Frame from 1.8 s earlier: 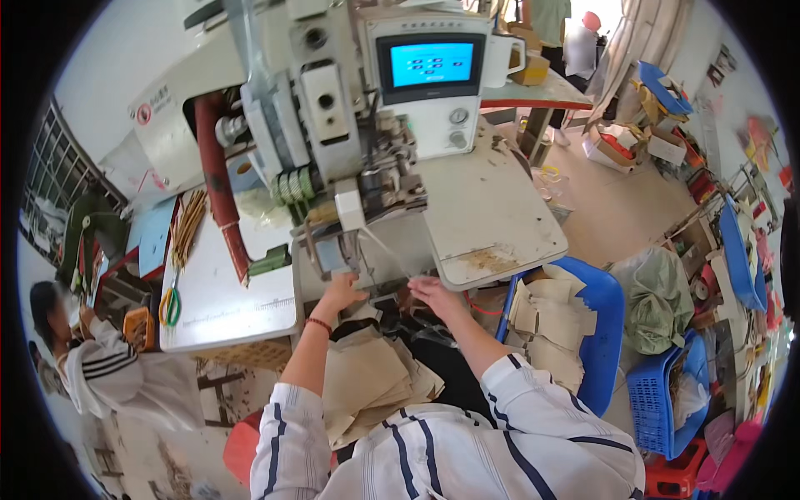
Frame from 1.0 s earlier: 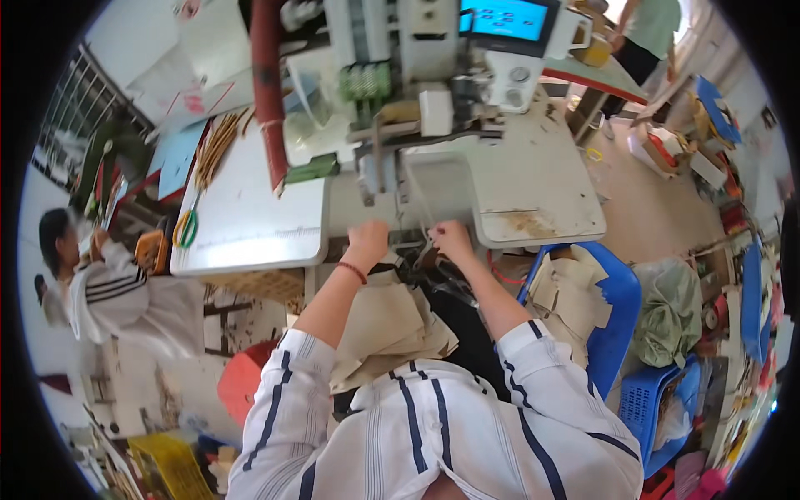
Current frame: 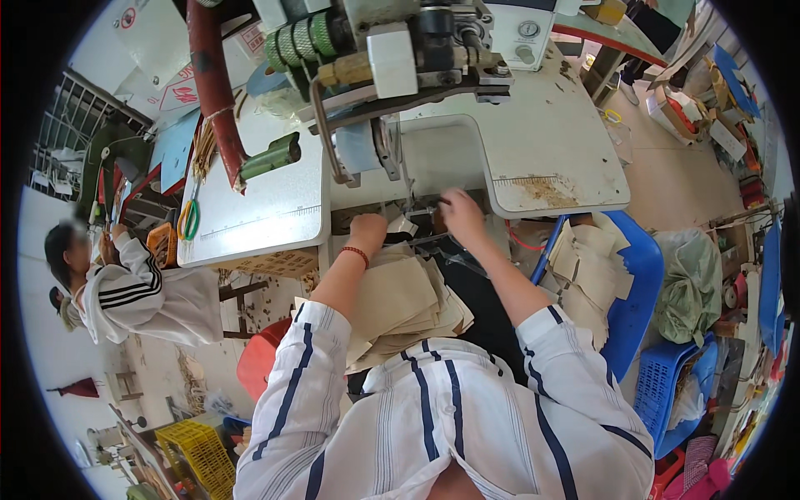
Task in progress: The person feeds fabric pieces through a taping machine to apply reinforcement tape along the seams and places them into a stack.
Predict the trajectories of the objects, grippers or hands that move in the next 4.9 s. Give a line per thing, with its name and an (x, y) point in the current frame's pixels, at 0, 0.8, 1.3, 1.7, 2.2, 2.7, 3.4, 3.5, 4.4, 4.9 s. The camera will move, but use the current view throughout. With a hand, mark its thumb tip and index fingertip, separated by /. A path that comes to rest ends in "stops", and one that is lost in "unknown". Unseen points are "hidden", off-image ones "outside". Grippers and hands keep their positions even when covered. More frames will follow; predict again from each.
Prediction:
clear tape backing strip: (419, 237) (412, 220) (421, 224) (397, 212) (392, 194) (401, 199) (413, 204) (415, 206) (395, 210) (412, 202)
left hand: (375, 232)/(375, 232) (397, 175)/(396, 197) (403, 184)/(404, 195) (388, 166)/(397, 176) (384, 170)/(395, 181) (396, 193)/(397, 198) (398, 227)/(398, 225) (400, 229)/(400, 226) (338, 166)/(338, 168) (374, 229)/(365, 230)
right hand: (443, 204)/(445, 196) (427, 242)/(430, 243) (436, 253)/(442, 255) (427, 224)/(426, 211) unknown

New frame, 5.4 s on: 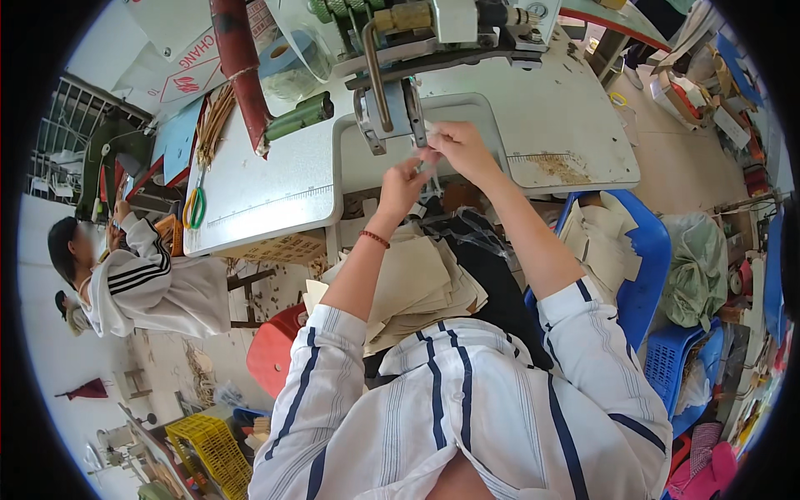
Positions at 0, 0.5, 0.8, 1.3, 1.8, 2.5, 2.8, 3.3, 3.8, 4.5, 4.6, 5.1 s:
clear tape backing strip: (431, 175) (425, 187) (418, 193) (445, 117) (434, 163) (448, 197) (432, 187) (493, 191) hidden hidden hidden hidden
cream seamed fabric piece: (406, 275) (406, 275) (406, 275) (406, 275) (406, 275) (406, 275) (406, 275) (406, 275) (377, 296) (382, 290) (378, 303) (432, 341)
left hand: (423, 170)/(417, 175) (422, 155)/(429, 159) (379, 144)/(381, 160) (381, 153)/(382, 160) (412, 181)/(413, 178) (393, 187)/(389, 172) (390, 198)/(390, 181) (385, 206)/(386, 198) (350, 301)/(345, 288) (365, 308)/(368, 300) (359, 298)/(367, 293) (367, 252)/(370, 250)
right hand: (432, 138)/(426, 144) (430, 201)/(421, 194) (422, 215)/(423, 211) (452, 100)/(446, 107) (462, 132)/(451, 129) (468, 205)/(477, 185) (468, 205)/(469, 204) (546, 226)/(547, 224) (462, 248)/(462, 237) (381, 305)/(373, 293) (381, 303)/(377, 295) (412, 292)/(414, 287)

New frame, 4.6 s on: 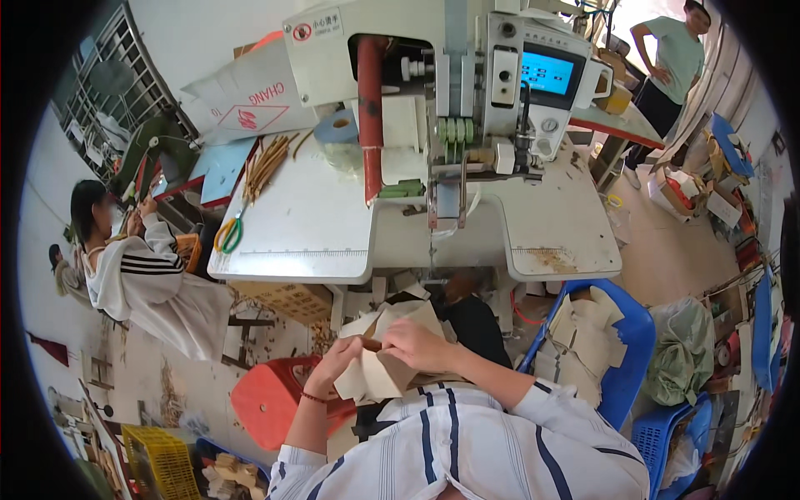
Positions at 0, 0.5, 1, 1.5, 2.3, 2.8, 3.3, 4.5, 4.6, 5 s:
cream seamed fabric piece: (390, 350) (442, 368) (465, 382) (464, 375) (459, 283) (457, 265) (464, 228) (480, 181) (459, 175) hidden
left hand: (369, 348)/(376, 346) (387, 307)/(389, 306) (434, 176)/(448, 194) (434, 190)/(438, 199) (399, 253)/(397, 256) (397, 229)/(403, 227) (385, 200)/(399, 196) (371, 143)/(373, 151) (366, 155)/(366, 163) (370, 302)/(364, 300)
right hand: (390, 353)/(388, 346) (426, 336)/(428, 334) (449, 354)/(452, 349) (451, 345)/(454, 341) (481, 262)/(485, 249) (495, 242)/(495, 231) (498, 186)/(494, 184) (512, 174)/(502, 160) (505, 159)/(498, 150) (487, 228)/(488, 229)

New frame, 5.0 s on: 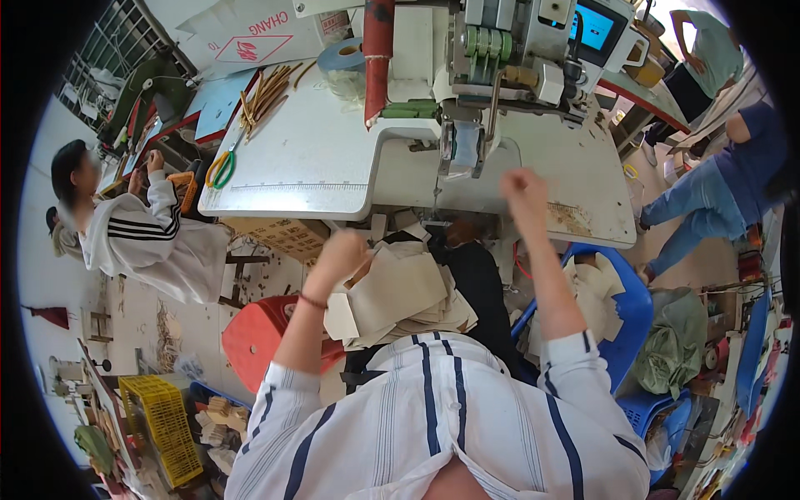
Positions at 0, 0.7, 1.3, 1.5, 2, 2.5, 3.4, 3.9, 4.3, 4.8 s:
cream seamed fabric piece: (392, 291) (398, 303) (394, 294) (381, 308) (403, 319) (440, 279) (525, 131) (425, 75) hidden hidden
cream seamed fabric piece: hidden hidden hidden hidden hidden (430, 318) (430, 318) (430, 318) (432, 297) (434, 312)
left hand: (369, 245)/(362, 242) (382, 309)/(377, 296) (365, 285)/(367, 280) (362, 293)/(366, 287) (376, 327)/(385, 311) (364, 224)/(371, 226) (403, 63)/(408, 73) (372, 71)/(376, 79) (388, 286)/(386, 276) (384, 300)/(377, 288)
right hand: (504, 177)/(504, 178) (427, 296)/(419, 287) (423, 277)/(424, 272) (420, 282)/(422, 278) (455, 335)/(458, 331) (497, 236)/(491, 229) (551, 125)/(546, 127) (531, 92)/(533, 87) (451, 227)/(453, 228) (400, 289)/(395, 275)

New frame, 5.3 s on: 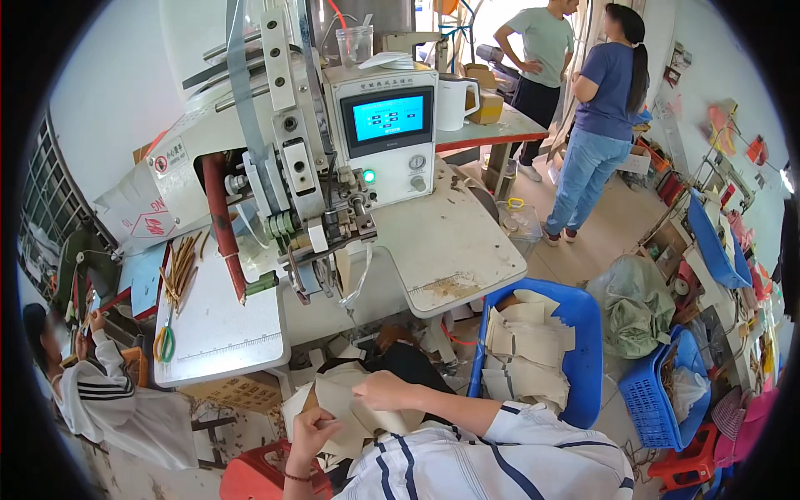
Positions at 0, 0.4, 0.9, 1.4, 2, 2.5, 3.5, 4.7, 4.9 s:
cream seamed fabric piece: (348, 410) (359, 415) (304, 353) (399, 344) (405, 353) (386, 364) (337, 331) (292, 303) (295, 284)
left hand: (339, 426)/(331, 422) (320, 412)/(317, 411) (271, 314)/(281, 318) (296, 260)/(315, 268) (285, 271)/(300, 272) (308, 299)/(322, 295) (295, 266)/(303, 268) (260, 266)/(267, 269) (261, 243)/(268, 255)
right hand: (361, 403)/(365, 398) (363, 408)/(359, 389) (386, 282)/(379, 281) (410, 296)/(408, 303) (388, 322)/(384, 324) (392, 323)/(393, 327) (340, 281)/(351, 277) (365, 234)/(350, 238) (357, 214)/(345, 214)

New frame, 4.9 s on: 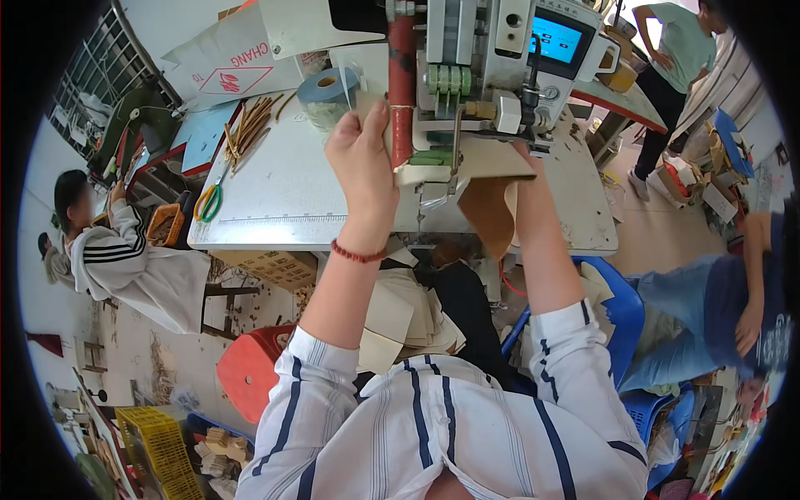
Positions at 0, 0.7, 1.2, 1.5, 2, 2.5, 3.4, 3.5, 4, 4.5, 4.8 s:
cream seamed fabric piece: (390, 322) (390, 322) (390, 322) (390, 322) (390, 322) (390, 322) (382, 325) (383, 331) (377, 329) (367, 344) (309, 364)
left hand: (380, 106)/(384, 123) (365, 128)/(366, 136) (372, 308)/(364, 288) (376, 304)/(367, 286) (378, 296)/(374, 286) (382, 293)/(380, 278) (379, 300)/(371, 299) (377, 304)/(370, 301) (356, 292)/(359, 292) (381, 339)/(374, 340) (299, 335)/(293, 336)
right hand: (494, 117)/(478, 112) (498, 131)/(506, 114) (460, 234)/(464, 236) unknown

